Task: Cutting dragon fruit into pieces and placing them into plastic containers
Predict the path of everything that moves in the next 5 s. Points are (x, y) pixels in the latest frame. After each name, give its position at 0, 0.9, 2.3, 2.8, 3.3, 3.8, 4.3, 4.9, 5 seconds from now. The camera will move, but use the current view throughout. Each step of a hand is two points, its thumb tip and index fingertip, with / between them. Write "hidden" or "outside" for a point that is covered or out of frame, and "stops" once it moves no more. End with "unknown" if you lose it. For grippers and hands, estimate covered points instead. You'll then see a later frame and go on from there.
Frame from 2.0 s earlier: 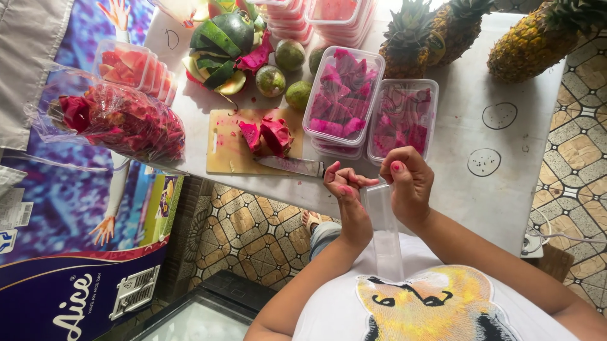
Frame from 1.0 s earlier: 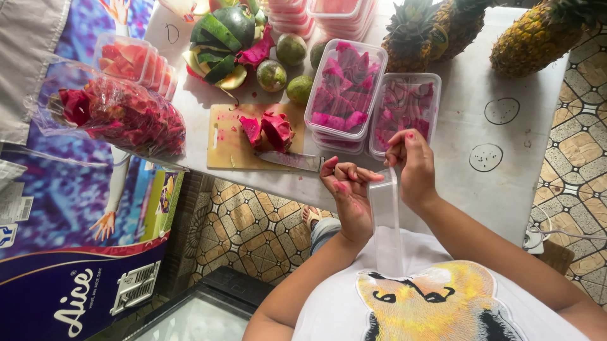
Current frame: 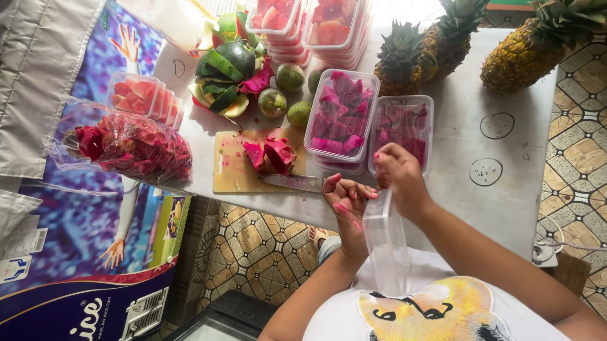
clear plastic lid: (397, 237) (397, 238) (404, 244) (404, 235) (406, 242) (407, 245) (399, 240) (431, 250) (444, 250)
left hand: (331, 207)/(337, 176) (324, 209)/(331, 180) (338, 198)/(350, 172) (327, 173)/(336, 153) (335, 189)/(343, 174) (332, 198)/(341, 183) (322, 201)/(337, 180) (318, 212)/(333, 187) (327, 211)/(342, 190)
right hand: (377, 154)/(375, 157) (393, 165)/(392, 159) (384, 187)/(395, 177) (353, 146)/(360, 141) (365, 167)/(368, 167) (385, 170)/(384, 170) (403, 179)/(382, 176) (455, 220)/(438, 188) (462, 215)/(443, 186)

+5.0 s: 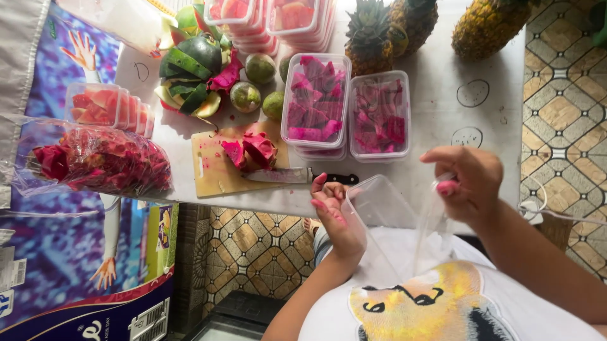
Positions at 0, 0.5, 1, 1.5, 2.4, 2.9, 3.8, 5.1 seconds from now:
clear plastic container: (381, 225) (403, 226) (406, 218) (397, 173) (389, 109) (394, 108) stops
clear plastic lid: (432, 225) (487, 204) (444, 204) (479, 173) (474, 170) stops
dragon fruit wedge with skin: (233, 152) (233, 152) (233, 152) (233, 152) (233, 152) (233, 152) (226, 148) (199, 179)
left hand: (312, 202)/(325, 178) (324, 211)/(338, 183) (336, 171)/(361, 144) (337, 208)/(336, 164) (419, 166)/(399, 134) (240, 165)/(251, 173) (228, 149)/(225, 157) (187, 185)/(225, 171)
right hand: (445, 189)/(424, 161) (493, 142)/(478, 143) (442, 154)/(417, 145) (499, 129)/(513, 136) (442, 115)/(455, 93) (318, 206)/(319, 204) (298, 210)/(296, 208) (254, 170)/(247, 159)

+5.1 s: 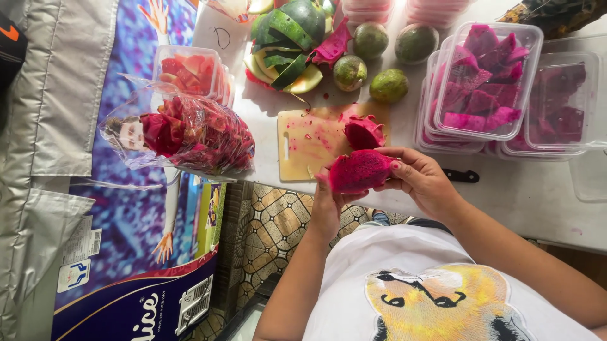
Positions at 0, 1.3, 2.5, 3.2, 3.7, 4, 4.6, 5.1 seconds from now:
black-handled knife: (455, 175) (455, 175) (404, 169) (433, 190) (412, 197) (408, 196) (403, 202) (404, 205)
dragon fruit wedge with skin: (360, 171) (373, 167) (323, 187) (310, 185) (323, 182) (326, 184) (332, 188) (329, 192)
left hand: (314, 174)/(345, 160) (329, 157)/(353, 156) (285, 165)/(307, 177) (281, 165)/(304, 170) (288, 167)/(319, 172) (297, 165)/(314, 172) (304, 167)/(323, 174) (303, 167)/(323, 175)
right hand: (392, 162)/(376, 149) (406, 157)/(392, 155) (427, 169)/(416, 156) (463, 222)/(455, 202) (450, 222)/(439, 204) (455, 224)/(441, 201) (447, 225)/(437, 205) (445, 222)/(434, 204)

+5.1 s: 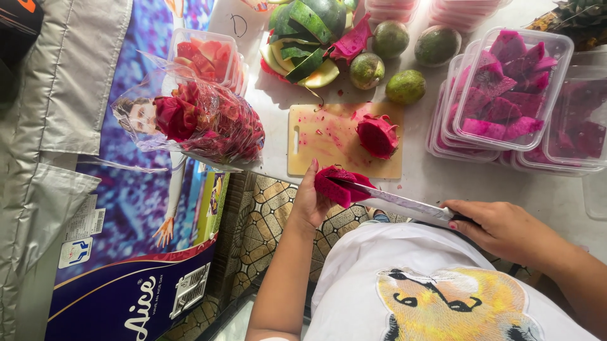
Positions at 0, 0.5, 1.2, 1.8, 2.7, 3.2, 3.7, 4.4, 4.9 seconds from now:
black-handled knife: (413, 206) (434, 199) (562, 207) outside (606, 213) outside outside outside outside
dragon fruit wedge with skin: (341, 186) (346, 178) (472, 111) (586, 104) (573, 111) (574, 110) (577, 110) (534, 97) (550, 92)
left hand: (314, 160)/(333, 169) (310, 163)/(340, 165) (435, 123)/(449, 103) (552, 121)/(535, 97) (548, 121)/(521, 104) (527, 112)/(537, 97) (511, 98)/(534, 95) (472, 108)/(501, 87) (491, 110)/(517, 81)
right hand: (454, 226)/(444, 207) (481, 226)/(465, 204) outside outside outside outside outside outside outside

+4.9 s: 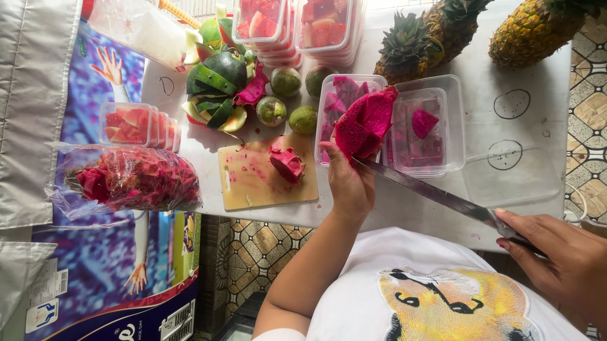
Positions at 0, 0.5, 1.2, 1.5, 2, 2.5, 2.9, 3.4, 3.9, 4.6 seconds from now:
black-handled knife: (455, 204) (472, 203) (476, 208) (473, 206) (497, 214) (498, 211) (480, 165) (381, 183) (401, 175) (359, 203)
dragon fruit wedge with skin: (365, 123) (386, 122) (396, 123) (396, 120) (389, 124) (381, 136) (237, 159) (47, 187) (96, 171) (99, 172)
left hand: (320, 146)/(346, 116) (352, 141)/(367, 122) (363, 139)/(381, 124) (364, 134)/(383, 125) (365, 136)/(369, 127) (365, 150)/(362, 137) (212, 186)/(218, 164) outside/(18, 188) (88, 164)/(88, 161) (303, 192)/(258, 158)
right hand: (502, 240)/(500, 210) (514, 241)/(513, 212) (518, 250)/(518, 218) (513, 249)/(513, 218) (521, 251)/(524, 219) (529, 256)/(530, 229) (502, 214)/(492, 192) (411, 221)/(402, 192) (420, 215)/(417, 187) (387, 231)/(378, 209)

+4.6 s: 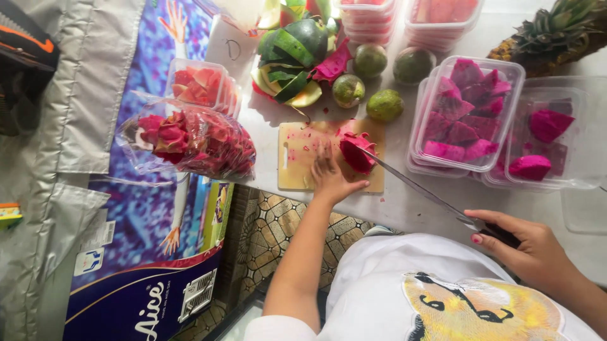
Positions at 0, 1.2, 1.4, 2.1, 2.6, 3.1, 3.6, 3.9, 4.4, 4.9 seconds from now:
black-handled knife: (446, 207) (387, 181) (387, 181) (371, 171) (367, 167) (372, 171) (374, 178) (368, 180) (422, 183) (422, 183)
dragon fruit piece with skin: (358, 152) (354, 161) (355, 161) (355, 159) (336, 165) (339, 174) (335, 182) (327, 187) (340, 183) (337, 186)
left hand: (369, 184)/(327, 141) (370, 187)/(329, 152) (370, 186)/(332, 152) (369, 182)/(332, 149) (351, 188)/(318, 154) (324, 157)/(324, 162) (330, 172)/(326, 176) (306, 184)/(320, 183) (315, 183)/(330, 174) (311, 185)/(329, 179)
right hand: (478, 243)/(469, 217) (410, 203)/(411, 189) (409, 203)/(414, 195) (392, 192)/(398, 188) (387, 190)/(397, 187) (392, 192)/(397, 184) (396, 197)/(394, 179) (383, 194)/(384, 183) (367, 176)/(359, 171) (368, 182)/(362, 176)

